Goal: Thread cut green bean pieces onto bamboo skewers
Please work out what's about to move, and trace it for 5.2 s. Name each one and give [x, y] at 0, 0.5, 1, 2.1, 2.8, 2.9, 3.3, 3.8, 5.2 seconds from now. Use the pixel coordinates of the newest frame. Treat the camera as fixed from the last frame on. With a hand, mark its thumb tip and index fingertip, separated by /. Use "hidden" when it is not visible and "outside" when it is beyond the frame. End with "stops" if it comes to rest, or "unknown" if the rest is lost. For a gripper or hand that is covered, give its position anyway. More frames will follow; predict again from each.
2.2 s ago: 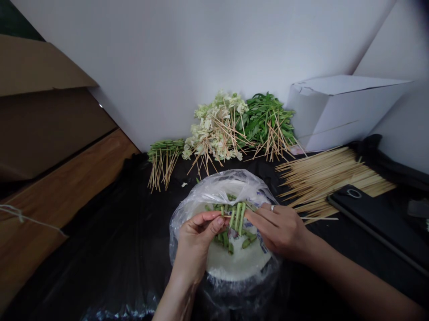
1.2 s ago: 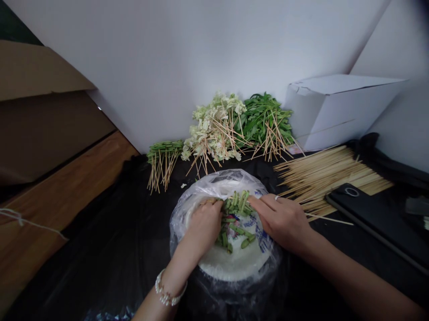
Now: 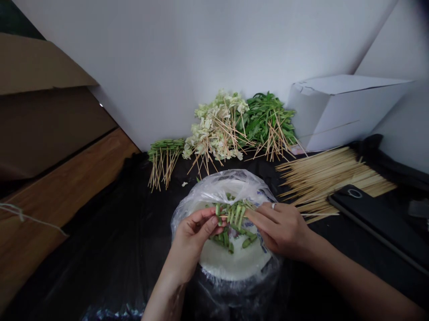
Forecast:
bamboo skewer with a row of green beans: [240, 216] [240, 216] [240, 216] [242, 207] [241, 207] [241, 207] [241, 208] [240, 209] [240, 214]
short green bean piece: [218, 213] [218, 212] [222, 211] [230, 206] [230, 205] [229, 205] [229, 206] [229, 208] [229, 212]
cut green bean piece: hidden hidden hidden hidden [230, 216] [230, 217] [218, 212] [218, 214] [221, 215]
left hand: [221, 218]/[221, 212] [220, 218]/[220, 211] [225, 219]/[223, 213] [212, 217]/[219, 214] [229, 217]/[226, 215] [229, 215]/[225, 214] [223, 210]/[222, 207] [222, 211]/[225, 203] [222, 214]/[219, 209]
right hand: [258, 221]/[246, 216] [259, 219]/[247, 215] [260, 220]/[246, 216] [261, 210]/[248, 203] [259, 211]/[247, 205] [259, 211]/[247, 205] [260, 212]/[249, 206] [259, 215]/[247, 209] [259, 219]/[247, 212]

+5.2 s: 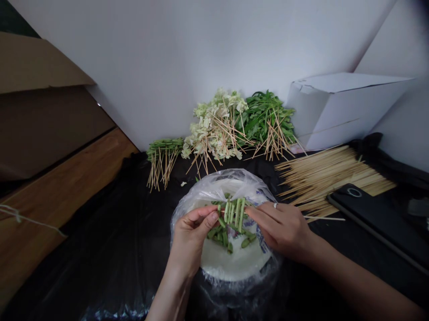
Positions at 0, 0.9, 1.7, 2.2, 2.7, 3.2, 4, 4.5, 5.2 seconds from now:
bamboo skewer with a row of green beans: [239, 214] [231, 205] [229, 205] [229, 205] [229, 207] stops
short green bean piece: [227, 212] [215, 202] [215, 203] [215, 202] [215, 204] [214, 208] stops
cut green bean piece: [220, 215] [210, 205] [210, 205] [210, 204] [211, 206] [210, 209] stops
left hand: [221, 214]/[218, 209] [207, 206]/[212, 209] [213, 216]/[220, 211] [215, 218]/[222, 213] [220, 217]/[222, 210] [206, 211]/[204, 205] [204, 208]/[202, 205] [204, 209]/[204, 204] [212, 209]/[207, 205]
right hand: [258, 219]/[246, 212] [265, 212]/[250, 204] [265, 212]/[249, 204] [265, 212]/[249, 204] [264, 214]/[249, 206] [263, 215]/[248, 207] stops

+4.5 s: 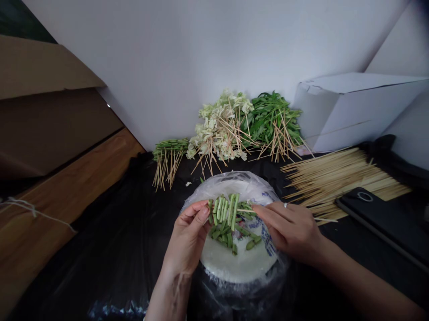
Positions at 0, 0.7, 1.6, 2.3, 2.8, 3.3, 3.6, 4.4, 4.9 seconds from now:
bamboo skewer with a row of green beans: [233, 210] [234, 210] [220, 176] [139, 127] [168, 145] [171, 146] hidden hidden hidden
short green bean piece: [220, 209] [221, 208] [197, 163] [101, 103] hidden hidden hidden hidden hidden
cut green bean piece: [215, 210] [218, 210] [190, 166] [94, 101] hidden hidden hidden hidden hidden
cut green bean piece: [210, 211] [215, 210] [184, 169] [84, 99] hidden hidden hidden hidden hidden
left hand: [210, 208]/[209, 204] [218, 209]/[213, 205] [226, 210]/[218, 183] [177, 154]/[178, 156] [175, 153]/[173, 157] [177, 152]/[175, 154] [190, 174]/[189, 173] [190, 180]/[191, 180] [187, 179]/[189, 177]
right hand: [269, 216]/[254, 210] [269, 217]/[254, 211] [273, 209]/[263, 208] [267, 221]/[256, 205] [263, 218]/[251, 203] unknown

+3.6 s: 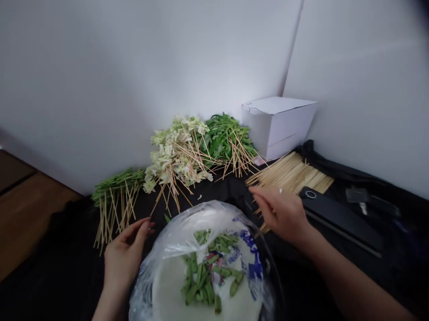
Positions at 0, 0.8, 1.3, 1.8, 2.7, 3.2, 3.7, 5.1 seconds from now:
bamboo skewer: hidden [267, 195] [267, 212] [266, 248] [277, 239] [273, 246] [267, 244] [271, 243]
pale green bean piece: hidden hidden hidden hidden [206, 264] [197, 268] [205, 276] hidden
left hand: [148, 222]/[148, 219] [149, 231]/[152, 227] [144, 231]/[148, 224] [192, 268]/[198, 267] [208, 277]/[214, 266] [201, 283]/[201, 268] [213, 284]/[208, 272] [214, 285]/[223, 285]
right hand: [258, 200]/[249, 192] [255, 199]/[252, 200] [266, 206]/[254, 204] [263, 241]/[257, 250] [229, 263]/[209, 255] [227, 271]/[208, 264] [224, 275]/[216, 268] [227, 273]/[222, 271]

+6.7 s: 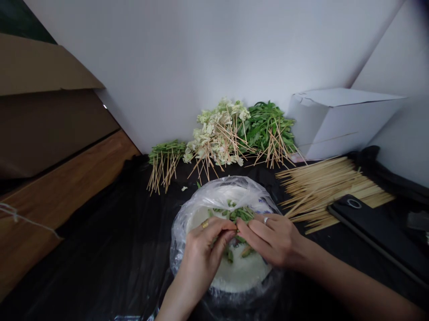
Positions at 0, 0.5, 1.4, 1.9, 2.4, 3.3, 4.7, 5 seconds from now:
bamboo skewer: hidden hidden [284, 219] [308, 221] [309, 224] [302, 225] stops
pale green bean piece: hidden hidden [220, 232] [226, 220] [225, 218] [228, 216] [240, 206] [239, 207]
left hand: [232, 231]/[238, 232] [153, 236]/[155, 227] [242, 230]/[252, 225] [227, 227]/[229, 219] [226, 228]/[222, 218] [229, 225]/[222, 216] [219, 214]/[230, 208] [225, 217]/[229, 218]
right hand: [246, 234]/[238, 224] [246, 234]/[240, 223] [250, 244]/[241, 231] [255, 230]/[245, 220] [247, 231]/[237, 217] [248, 227]/[241, 214] [255, 214]/[243, 200] [253, 216]/[242, 201]

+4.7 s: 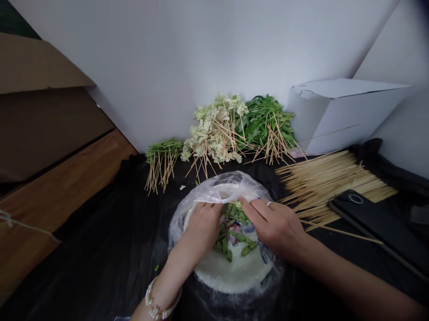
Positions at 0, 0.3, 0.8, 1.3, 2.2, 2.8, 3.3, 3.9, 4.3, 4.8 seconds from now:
pale green bean piece: [238, 205] [237, 207] [236, 209] [233, 219] [232, 217] [233, 218] [233, 218] [233, 217] [231, 216] [233, 211]
slender green bean piece: hidden hidden hidden [214, 217] [209, 215] [207, 216] [211, 214] [217, 215] [227, 217] [228, 213]
left hand: [217, 213]/[228, 207] [223, 216]/[227, 216] [221, 220]/[227, 219] [222, 221]/[220, 216] [213, 217]/[214, 214] [209, 219]/[216, 216] [213, 221]/[214, 215] [223, 223]/[225, 218] [229, 226]/[231, 217] [207, 222]/[223, 215]
right hand: [253, 213]/[240, 199] [251, 215]/[239, 200] [253, 214]/[239, 202] [247, 225]/[235, 212] [251, 222]/[235, 212] [251, 224]/[235, 213] [251, 224]/[236, 213] [252, 225]/[238, 219] [245, 228]/[235, 218] [249, 218]/[238, 209]

